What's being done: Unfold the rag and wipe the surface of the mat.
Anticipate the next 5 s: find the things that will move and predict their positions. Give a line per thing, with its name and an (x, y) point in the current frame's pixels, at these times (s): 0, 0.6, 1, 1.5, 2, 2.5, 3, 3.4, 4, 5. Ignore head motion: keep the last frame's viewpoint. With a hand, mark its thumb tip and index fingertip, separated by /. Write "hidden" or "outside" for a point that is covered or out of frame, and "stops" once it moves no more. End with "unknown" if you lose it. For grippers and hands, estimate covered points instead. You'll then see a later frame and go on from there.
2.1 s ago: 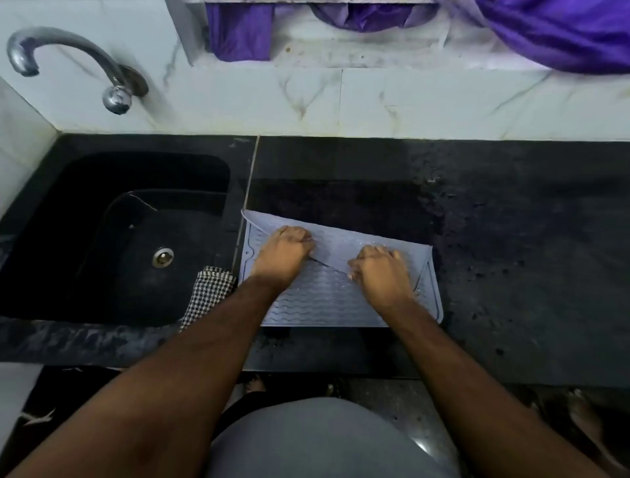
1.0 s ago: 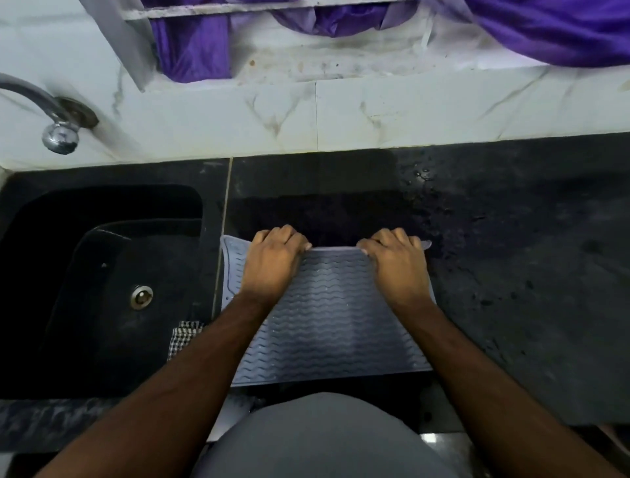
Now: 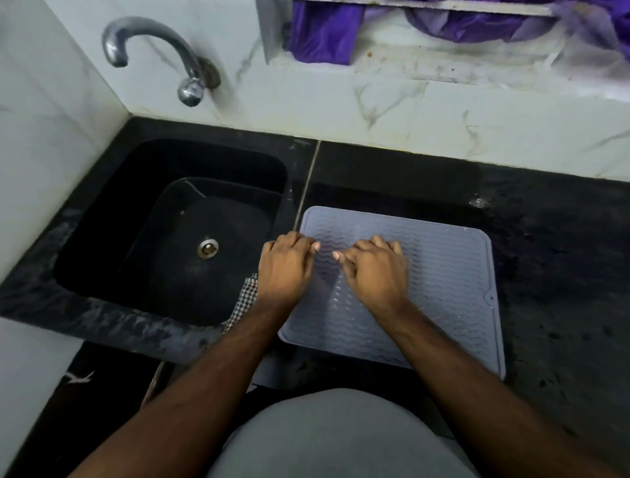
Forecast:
black-and-white checkered rag: (245, 300) (269, 305) (265, 308) (306, 235) (331, 247) (326, 269) (460, 260) (460, 251) (364, 225) (340, 226)
left hand: (312, 244)/(311, 244) (280, 289)/(255, 271) (255, 264)/(247, 271) (267, 186)/(280, 204) (314, 193)/(328, 197) (371, 219)/(360, 228) (362, 255)/(359, 237) (365, 282)/(366, 239) (350, 250)/(349, 236) (326, 255)/(313, 195)
right hand: (340, 252)/(347, 262) (277, 267)/(290, 262) (273, 269)/(284, 259) (294, 222)/(298, 217) (309, 216)/(329, 191) (320, 250)/(323, 237) (469, 244)/(459, 245) (428, 253)/(455, 238) (379, 217)/(368, 221) (319, 240)/(324, 211)

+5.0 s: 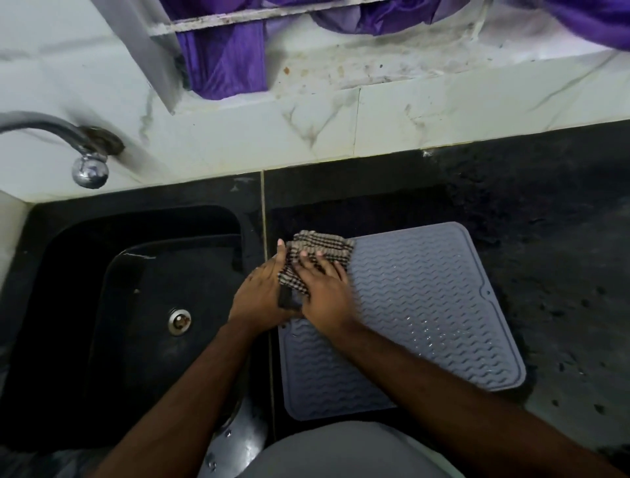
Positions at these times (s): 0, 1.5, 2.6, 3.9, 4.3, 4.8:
black-and-white checkered rag: (315, 258) (337, 259) (338, 271) (329, 283) (337, 265) (309, 303)
left hand: (313, 311)/(277, 243) (304, 317)/(304, 251) (305, 319)/(299, 257) (304, 320)/(296, 254) (289, 340)/(270, 260) (288, 336)/(281, 261)
right hand: (300, 290)/(294, 256) (348, 275)/(323, 271) (322, 286)/(328, 258) (310, 290)/(314, 281) (336, 261)/(333, 257) (312, 323)/(289, 316)

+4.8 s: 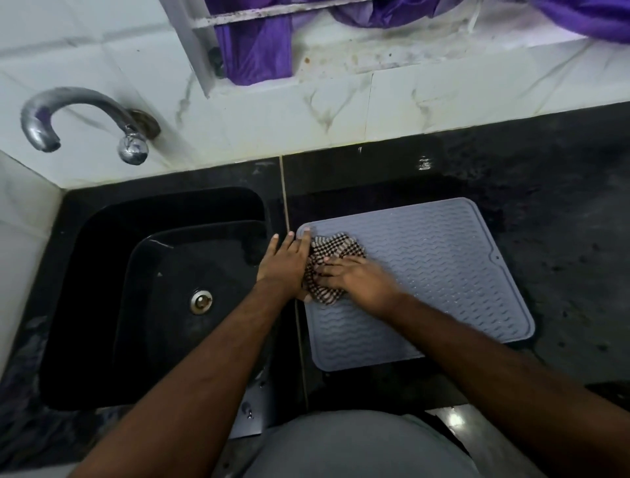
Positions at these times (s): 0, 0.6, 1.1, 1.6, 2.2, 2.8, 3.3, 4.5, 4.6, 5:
black-and-white checkered rag: (332, 265) (336, 272) (343, 274) (355, 273) (361, 268) (368, 267) (354, 275) (367, 273) (355, 273) (356, 283)
left hand: (313, 297)/(305, 229) (310, 296)/(303, 226) (311, 299)/(305, 227) (310, 298)/(307, 234) (307, 297)/(307, 235) (306, 296)/(308, 235) (326, 276)/(331, 233) (317, 280)/(335, 235) (324, 273)/(335, 236) (333, 286)/(349, 237)
right hand: (335, 283)/(314, 278) (342, 298)/(317, 290) (355, 295)/(331, 294) (375, 293)/(344, 293) (370, 297)/(353, 294) (375, 291)/(357, 288) (362, 305)/(339, 299) (356, 297)/(343, 276) (341, 303)/(328, 285) (351, 304)/(331, 294)

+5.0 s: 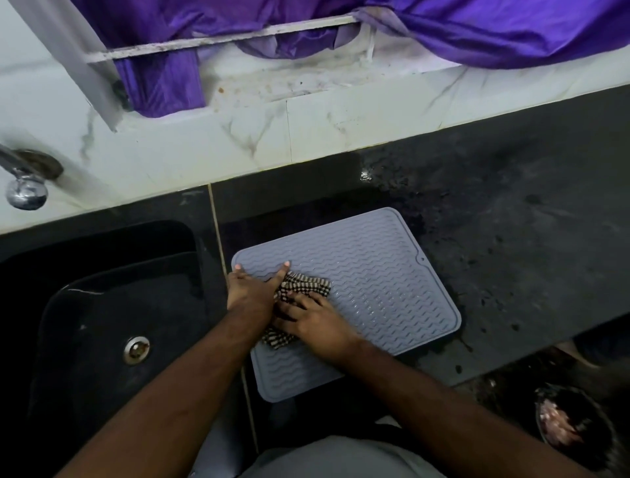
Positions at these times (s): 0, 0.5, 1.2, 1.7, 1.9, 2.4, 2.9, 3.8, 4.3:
black-and-white checkered rag: (295, 304) (394, 268) (291, 299) (363, 241) (368, 252) (276, 289) (287, 295) (341, 294) (383, 274)
left hand: (275, 310)/(285, 258) (263, 304)/(285, 258) (259, 304)/(274, 256) (257, 308)/(270, 258) (251, 321)/(271, 259) (252, 328)/(261, 258) (248, 333)/(264, 257) (237, 330)/(262, 257) (242, 322)/(268, 256)
right hand: (293, 327)/(272, 319) (401, 280)/(386, 268) (284, 324)/(274, 298) (367, 244)/(367, 232) (357, 266)/(362, 247) (264, 318)/(258, 289) (300, 315)/(277, 302) (361, 317)/(341, 320) (394, 282)/(383, 269)

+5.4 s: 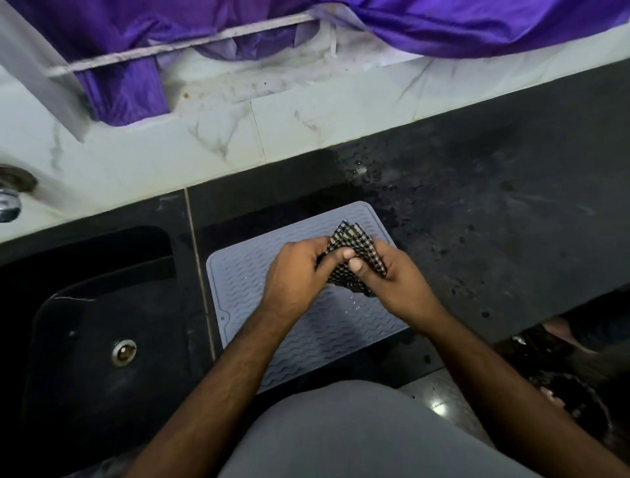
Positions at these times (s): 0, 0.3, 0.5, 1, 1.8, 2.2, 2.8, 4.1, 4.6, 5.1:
black-and-white checkered rag: (351, 257) (344, 247) (338, 259) (324, 267) (295, 322) (340, 327) (383, 257) (319, 315) (302, 287) (300, 328)
left hand: (350, 246)/(342, 250) (342, 225)/(341, 240) (317, 230)/(329, 239) (312, 262)/(306, 241) (277, 263)/(287, 274) (310, 282)/(307, 281) (351, 327)/(325, 269) (306, 354)/(278, 293) (269, 378)/(234, 312) (270, 376)/(232, 310)
right hand: (349, 260)/(342, 247) (360, 251)/(359, 233) (355, 256)/(352, 236) (348, 232)/(346, 209) (274, 350)/(293, 270) (341, 296)/(326, 306) (398, 267)/(395, 253) (308, 318)/(312, 292) (307, 295)/(299, 273) (315, 346)/(285, 351)

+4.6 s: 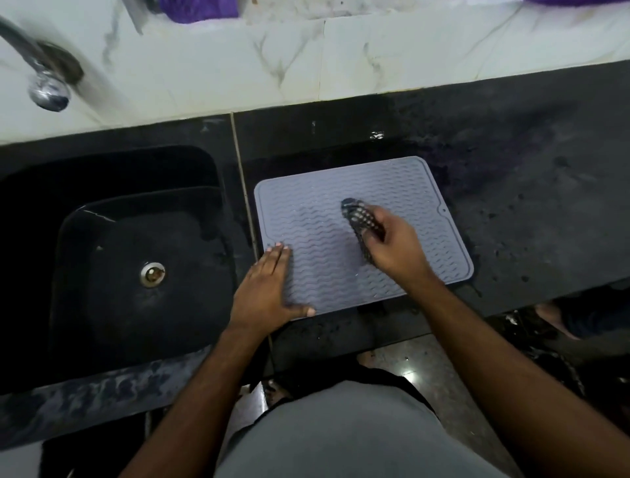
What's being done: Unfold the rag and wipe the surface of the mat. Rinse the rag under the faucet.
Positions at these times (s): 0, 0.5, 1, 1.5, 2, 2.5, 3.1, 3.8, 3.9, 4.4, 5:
black-and-white checkered rag: (362, 226) (349, 267) (354, 233) (396, 253) (374, 257) (272, 264) outside outside outside outside outside
left hand: (320, 308)/(286, 242) (315, 308)/(282, 242) (311, 312)/(301, 241) (310, 311)/(303, 241) (314, 309)/(304, 242) (290, 300)/(256, 163) outside outside (22, 134)/outside outside outside
right hand: (366, 234)/(360, 211) (363, 285)/(332, 286) (379, 252)/(355, 223) (407, 267)/(379, 261) (365, 260)/(359, 243) (239, 247)/(248, 162) outside outside outside (9, 170)/outside outside

